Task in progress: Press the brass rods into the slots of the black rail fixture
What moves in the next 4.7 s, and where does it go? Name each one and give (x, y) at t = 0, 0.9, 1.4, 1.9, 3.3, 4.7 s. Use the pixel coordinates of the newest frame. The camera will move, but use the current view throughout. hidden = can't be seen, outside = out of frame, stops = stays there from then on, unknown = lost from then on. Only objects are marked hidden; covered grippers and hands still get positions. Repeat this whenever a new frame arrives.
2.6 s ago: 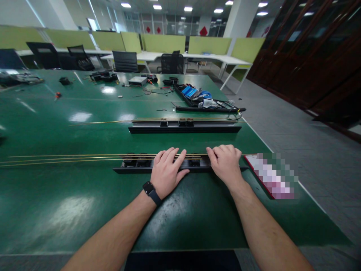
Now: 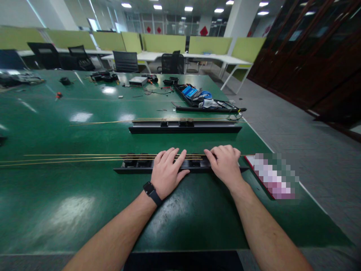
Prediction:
thin brass rod: (131, 155) (141, 154) (145, 155) stops

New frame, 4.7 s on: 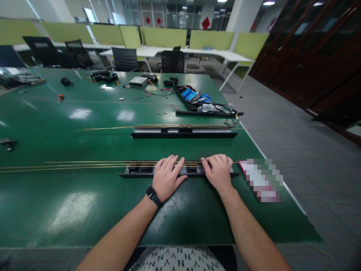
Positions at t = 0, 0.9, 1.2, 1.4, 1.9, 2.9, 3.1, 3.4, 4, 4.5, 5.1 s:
thin brass rod: (148, 161) (147, 160) (147, 160) (147, 160) (149, 160) (148, 160) (148, 160) (152, 160) (154, 160) (155, 160) (159, 160)

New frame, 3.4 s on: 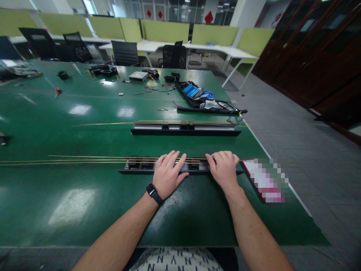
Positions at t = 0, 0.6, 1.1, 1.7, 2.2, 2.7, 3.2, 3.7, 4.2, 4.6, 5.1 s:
thin brass rod: (152, 157) (155, 157) (155, 157) (159, 157) (161, 157) (162, 157) (162, 158) (166, 158) (165, 158) (168, 157) (171, 157)

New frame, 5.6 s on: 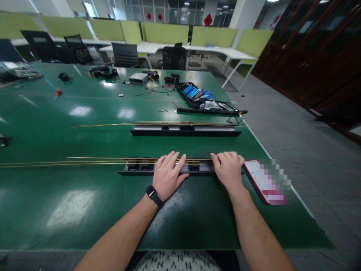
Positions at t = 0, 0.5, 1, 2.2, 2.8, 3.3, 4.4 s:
thin brass rod: (173, 159) (175, 159) (177, 158) (185, 159) (188, 159) (190, 158) (193, 159)

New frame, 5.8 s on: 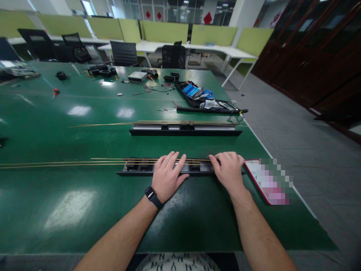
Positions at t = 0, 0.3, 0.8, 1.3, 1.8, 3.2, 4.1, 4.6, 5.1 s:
thin brass rod: (197, 160) (200, 160) (201, 159) (203, 159) (203, 159) (205, 160) (207, 159) stops

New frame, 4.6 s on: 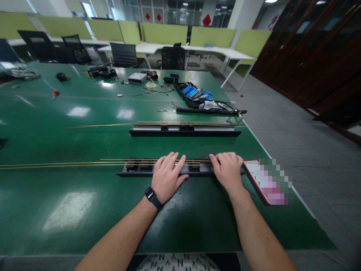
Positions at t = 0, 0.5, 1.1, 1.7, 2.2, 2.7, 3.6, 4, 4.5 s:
thin brass rod: (208, 160) (209, 160) (211, 160) (214, 160) (215, 160) (217, 160) (221, 160) stops

